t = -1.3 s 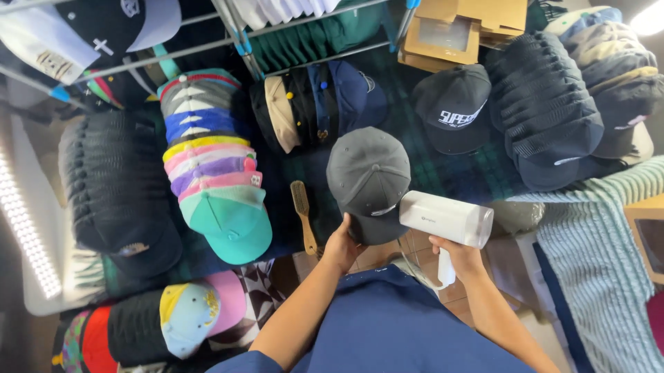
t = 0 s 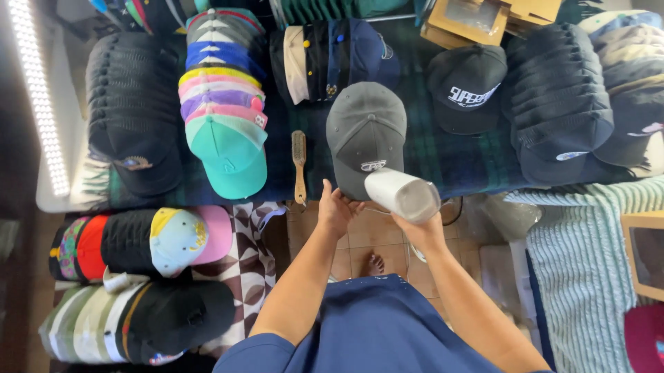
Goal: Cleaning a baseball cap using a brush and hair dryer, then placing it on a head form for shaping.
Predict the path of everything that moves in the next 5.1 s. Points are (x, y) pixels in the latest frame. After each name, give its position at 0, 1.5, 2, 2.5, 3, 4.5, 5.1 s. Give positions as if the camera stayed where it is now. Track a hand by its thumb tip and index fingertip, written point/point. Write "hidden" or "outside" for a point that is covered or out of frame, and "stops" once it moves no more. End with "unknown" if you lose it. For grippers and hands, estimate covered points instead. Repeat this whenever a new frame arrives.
white handheld dryer: (403, 195) (402, 213) (430, 178) (442, 156) (442, 157) (403, 210) (460, 160)
left hand: (324, 179)/(351, 182) (321, 166)/(345, 180) (329, 163)/(346, 173) (329, 167)/(352, 174) (330, 165)/(348, 171) (334, 178)/(348, 189) (330, 159)/(345, 167)
right hand: (395, 214)/(413, 198) (378, 219)/(397, 216) (414, 188)/(419, 200) (429, 168)/(432, 167) (430, 170)/(434, 169) (373, 214)/(403, 210) (444, 169)/(455, 172)

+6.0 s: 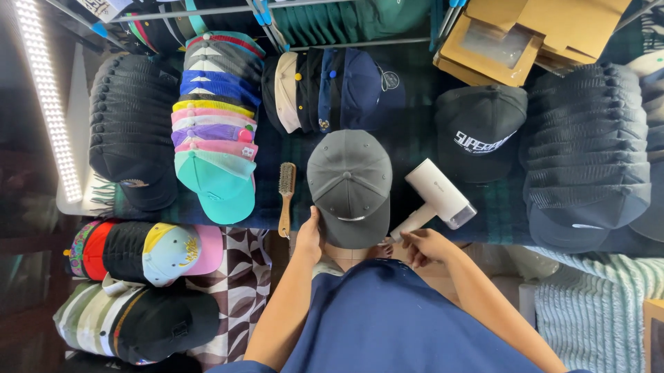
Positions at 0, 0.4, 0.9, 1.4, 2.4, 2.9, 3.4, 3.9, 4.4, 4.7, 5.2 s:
left hand: (313, 207)/(323, 214) (314, 197)/(320, 202) (316, 194)/(330, 201) (323, 230)/(328, 233) (310, 190)/(328, 210) (295, 155)/(312, 142) (307, 145)/(318, 133) (310, 139)/(332, 133) (303, 147)/(329, 139) (304, 146)/(329, 137) (308, 150)/(324, 140)
right hand: (403, 232)/(403, 248) (391, 197)/(384, 201) (392, 199)/(385, 200) (385, 229)/(375, 233) (388, 185)/(377, 194) (374, 152)/(369, 135) (364, 153)/(361, 132) (363, 143)/(353, 135) (373, 146)/(358, 135) (374, 146)/(357, 136) (390, 152)/(379, 138)

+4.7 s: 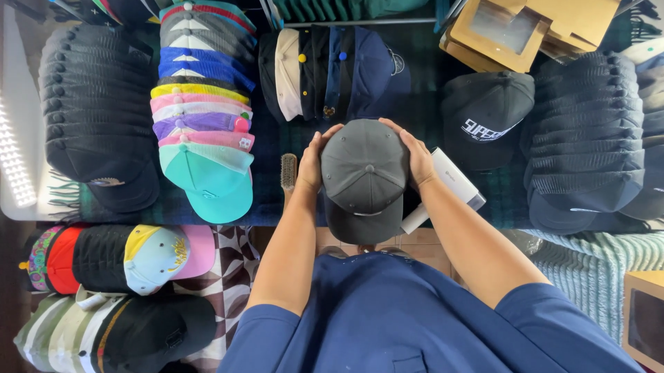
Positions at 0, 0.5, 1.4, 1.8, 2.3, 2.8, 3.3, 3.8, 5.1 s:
left hand: (320, 134)/(344, 124) (323, 139)/(337, 127) (319, 188)/(325, 185) (321, 192)/(339, 204) (323, 204)/(341, 209) (321, 210)/(338, 212) (320, 213)/(341, 214) (323, 216)/(347, 216) (323, 186)/(336, 194)
right hand: (400, 133)/(378, 122) (406, 139)/(391, 124) (405, 178)/(399, 179) (411, 190)/(399, 194) (404, 199)/(388, 204) (399, 213)/(381, 216) (395, 218)/(384, 219) (386, 227)/(379, 230) (401, 186)/(395, 182)

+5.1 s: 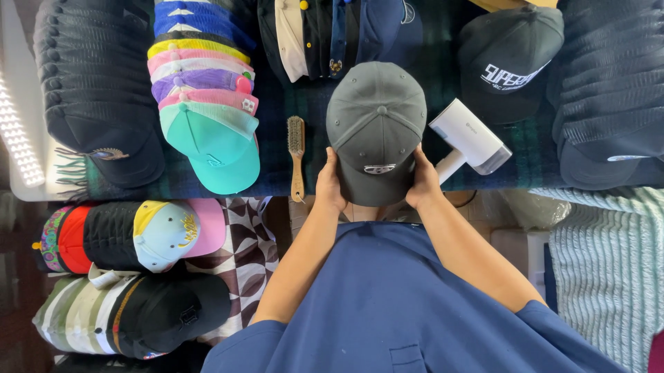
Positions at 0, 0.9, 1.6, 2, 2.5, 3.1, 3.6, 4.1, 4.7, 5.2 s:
dark gray baseball cap: (376, 133) (375, 133) (376, 130) (375, 116) (374, 128) (371, 129) (369, 129) (370, 140) stops
left hand: (332, 144)/(347, 154) (330, 149)/(346, 156) (331, 142)/(343, 156) (327, 87)/(341, 70) (320, 95)/(335, 81) (343, 164)/(354, 162) (338, 165)/(351, 169) (334, 177)/(346, 184) (331, 222)/(344, 225) (329, 165)/(331, 171)
right hand: (416, 142)/(410, 141) (421, 151)/(410, 156) (419, 136)/(404, 143) (408, 81)/(400, 64) (427, 104)/(417, 104) (417, 152)/(401, 151) (420, 155)/(398, 164) (414, 175)/(400, 181) (433, 231)/(421, 232) (417, 159)/(406, 161)

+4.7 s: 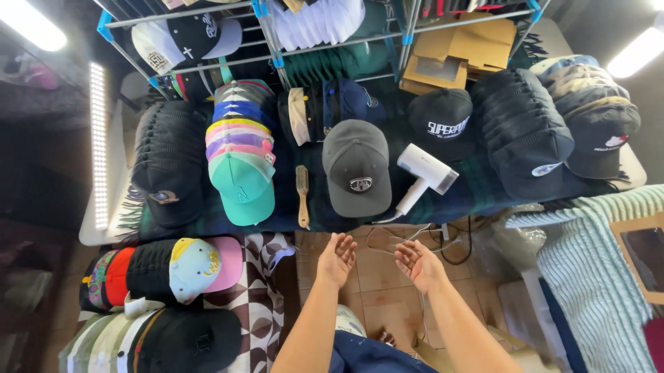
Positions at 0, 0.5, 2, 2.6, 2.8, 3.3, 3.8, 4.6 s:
left hand: (333, 233)/(343, 236) (330, 199)/(332, 206) (329, 173)/(344, 186) (330, 182)/(342, 199) (330, 183)/(343, 197) (330, 184)/(342, 199) (343, 206)/(346, 208) (347, 206)/(346, 210)
right hand: (417, 240)/(407, 242) (396, 190)/(389, 195) (390, 180)/(376, 195) (389, 181)/(379, 188) (389, 181)/(379, 186) (392, 180)/(385, 189) (396, 182)/(382, 194) (393, 201)/(377, 209)

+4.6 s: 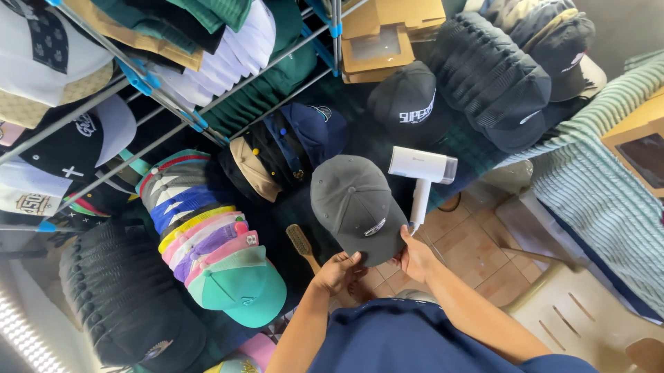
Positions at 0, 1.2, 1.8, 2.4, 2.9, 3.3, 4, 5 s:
left hand: (362, 252)/(362, 256) (339, 243)/(353, 239) (328, 234)/(340, 235) (336, 240)/(355, 238) (339, 242)/(358, 245) (339, 243)/(355, 245) (345, 250)/(364, 248) (352, 249)/(363, 250)
right hand: (403, 222)/(389, 236) (391, 201)/(380, 209) (386, 192)/(383, 207) (400, 207)/(401, 222) (399, 206)/(389, 221) (398, 210)/(386, 213) (401, 217)/(392, 230) (398, 226)/(395, 229)

